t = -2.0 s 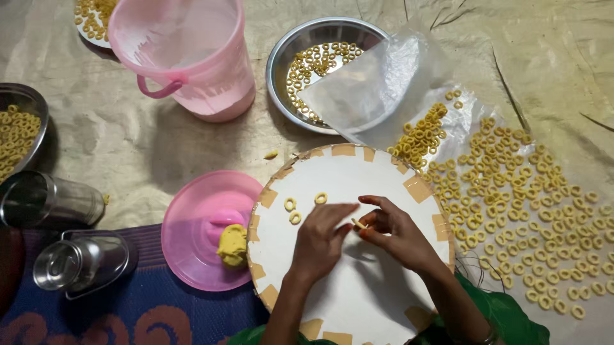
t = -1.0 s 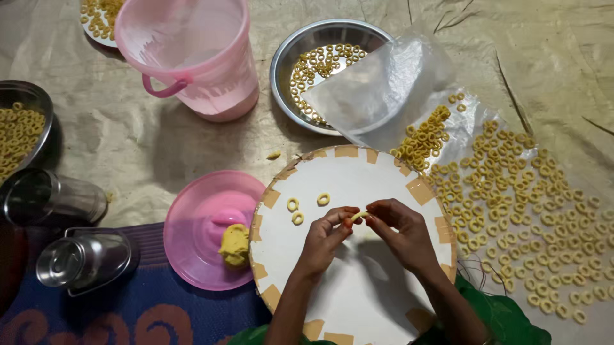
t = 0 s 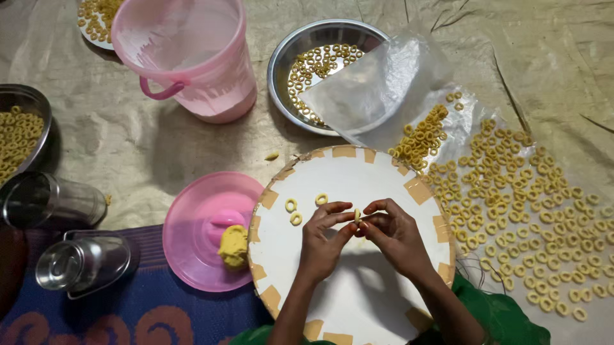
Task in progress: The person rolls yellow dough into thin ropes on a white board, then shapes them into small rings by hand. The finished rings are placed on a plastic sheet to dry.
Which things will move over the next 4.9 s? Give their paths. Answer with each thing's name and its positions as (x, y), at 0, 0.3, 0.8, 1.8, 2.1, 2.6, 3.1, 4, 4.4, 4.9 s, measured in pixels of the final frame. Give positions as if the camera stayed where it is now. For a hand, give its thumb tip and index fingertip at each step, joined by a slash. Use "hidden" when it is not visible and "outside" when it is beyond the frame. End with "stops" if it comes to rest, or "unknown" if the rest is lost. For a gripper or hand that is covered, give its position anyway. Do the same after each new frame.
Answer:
yellow dough ring: (357, 216) (351, 219) (338, 217) (338, 211) (351, 220) (347, 227) (387, 205) (553, 274) outside (605, 312)
left hand: (355, 229)/(356, 215) (352, 227)/(352, 219) (336, 218)/(343, 220) (332, 218)/(338, 212) (354, 232)/(348, 223) (356, 243)/(349, 212) (367, 269)/(341, 207) (354, 260)/(337, 202) (366, 248)/(340, 203) (365, 245)/(350, 214)
right hand: (364, 225)/(366, 215) (368, 226)/(367, 215) (367, 223)/(363, 218) (365, 224)/(359, 221) (365, 217)/(352, 214) (369, 214)/(346, 214) (393, 202)/(386, 193) (544, 270)/(540, 258) (604, 319)/(605, 313) (613, 310)/outside

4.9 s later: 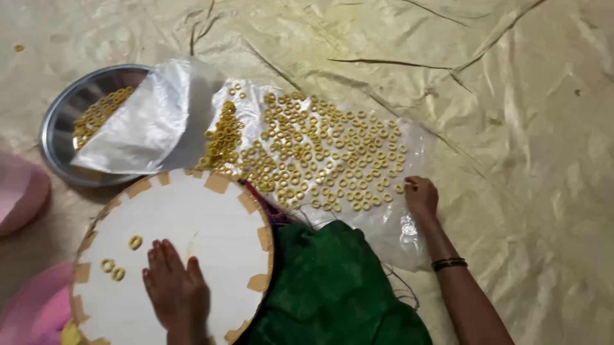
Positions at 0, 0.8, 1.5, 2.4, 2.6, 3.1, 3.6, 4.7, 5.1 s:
yellow dough ring: (135, 242) (135, 242) (233, 190) (406, 181) stops
yellow dough ring: (107, 265) (107, 265) (107, 265) (107, 265) (107, 265) (107, 265) (128, 251) (205, 305) (205, 326)
left hand: (192, 259)/(163, 242) (195, 256)/(168, 242) (201, 257)/(176, 244) (204, 257)/(179, 242) (204, 258)/(179, 243) (205, 256)/(178, 244) (208, 257)/(173, 243) (208, 312)/(206, 299) (208, 333)/(213, 317)
right hand: (406, 184)/(407, 179) (150, 234)/(144, 228) (239, 193)/(239, 186) (412, 179)/(411, 174) (414, 175)/(415, 166) (218, 214)/(214, 208) (140, 254)/(127, 251) (221, 302)/(221, 292) (218, 317)/(208, 310)

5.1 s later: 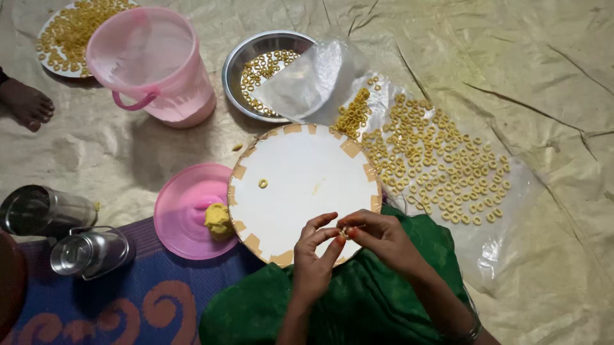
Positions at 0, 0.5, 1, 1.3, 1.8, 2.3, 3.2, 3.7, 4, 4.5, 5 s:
yellow dough ring: (343, 233) (347, 240) (348, 239) (347, 235) (346, 233) (347, 234) (357, 218) (380, 212) (431, 208) (515, 217) (510, 208)
left hand: (342, 240)/(344, 232) (342, 240)/(345, 239) (345, 241)/(346, 234) (345, 241)/(346, 234) (344, 235)/(348, 231) (342, 234)/(346, 232) (350, 219)/(354, 215) (368, 212)/(371, 205) (344, 197)/(340, 186) (318, 201)/(307, 185) (323, 199)/(312, 182)
right hand: (350, 232)/(341, 225) (355, 240)/(350, 234) (354, 239)/(352, 230) (351, 241)/(351, 229) (352, 234)/(350, 219) (362, 234)/(353, 216) (368, 216)/(358, 206) (393, 207)/(374, 201) (432, 213)/(424, 207) (510, 218)/(513, 215) (519, 214)/(520, 204)

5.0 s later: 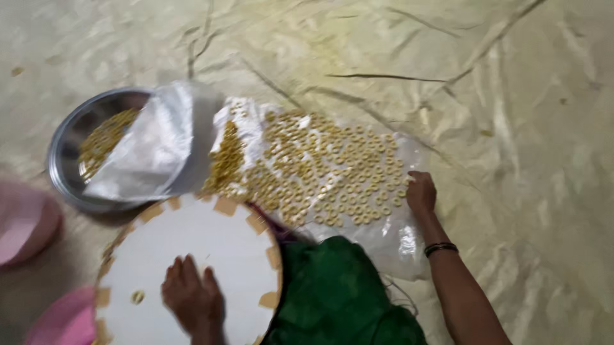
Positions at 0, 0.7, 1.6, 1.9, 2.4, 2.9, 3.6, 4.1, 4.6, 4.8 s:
yellow dough ring: (137, 297) (137, 297) (217, 282) (222, 308) (217, 316) (217, 321) (210, 325) (208, 319) stops
left hand: (210, 271)/(189, 258) (209, 267)/(184, 254) (180, 286)/(179, 274) (212, 314)/(219, 302) (206, 325)/(218, 318) (213, 334)/(217, 322) (203, 328)/(215, 319) (203, 326)/(209, 313) (205, 331)/(211, 320) (203, 329)/(211, 320)
right hand: (411, 181)/(410, 171) (146, 281)/(139, 278) (218, 282)/(217, 273) (233, 309)/(225, 298) (235, 308)/(227, 299) (225, 323)/(217, 312) (217, 328)/(209, 315) (215, 327)/(214, 314) (218, 321)/(209, 309) (216, 325)/(206, 310)

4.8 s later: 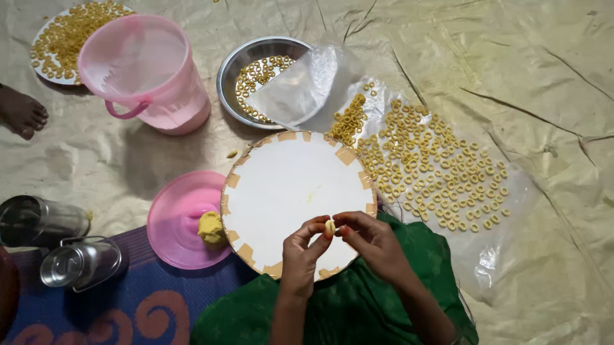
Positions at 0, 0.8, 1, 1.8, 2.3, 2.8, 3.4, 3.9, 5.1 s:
yellow dough ring: (330, 227) (330, 226) (332, 224) (371, 214) (509, 214) (512, 215) hidden hidden hidden
lump of yellow dough: (211, 228) (211, 228) (211, 228) (211, 228) (211, 228) (211, 228) (211, 228) (220, 230) (246, 208)
left hand: (330, 231)/(334, 230) (327, 229)/(333, 226) (325, 229)/(334, 227) (353, 227)/(348, 211) (321, 210)/(307, 195) (318, 210)/(307, 194) (317, 205)/(308, 198) (217, 223)/(220, 223) (252, 206)/(235, 192)
right hand: (342, 232)/(335, 220) (339, 233)/(334, 223) (345, 228)/(337, 221) (387, 212)/(368, 208) (511, 210)/(511, 209) (523, 213)/(526, 210) (355, 192)/(355, 188) (292, 204)/(292, 195) (310, 183)/(307, 178)

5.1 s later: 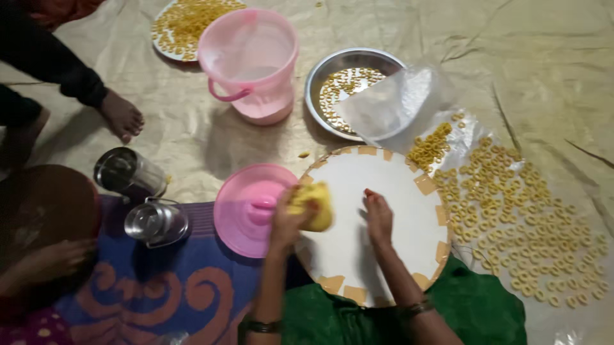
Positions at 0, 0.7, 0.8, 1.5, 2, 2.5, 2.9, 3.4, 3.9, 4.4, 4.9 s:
lump of yellow dough: (312, 206) (376, 206) (376, 207) (377, 215) (366, 189) (381, 217) (369, 194) (376, 197) (381, 196) (378, 195) (372, 214)
left hand: (316, 205)/(301, 187) (338, 203)/(334, 185) (340, 202)/(332, 184) (345, 205)/(336, 190) (346, 203)/(338, 190) (347, 205)/(339, 191) (348, 206)/(340, 190) (348, 205)/(337, 189) (346, 208)/(339, 190) (351, 210)/(338, 191) (352, 208)/(341, 189)
right hand: (375, 197)/(371, 191) (348, 216)/(353, 193) (350, 194)/(356, 178) (367, 234)/(374, 204) (352, 163)/(368, 140) (372, 247)/(371, 217) (357, 179)/(369, 158) (360, 213)/(361, 185) (357, 190)/(364, 169) (354, 196)/(362, 173) (377, 220)/(382, 192)

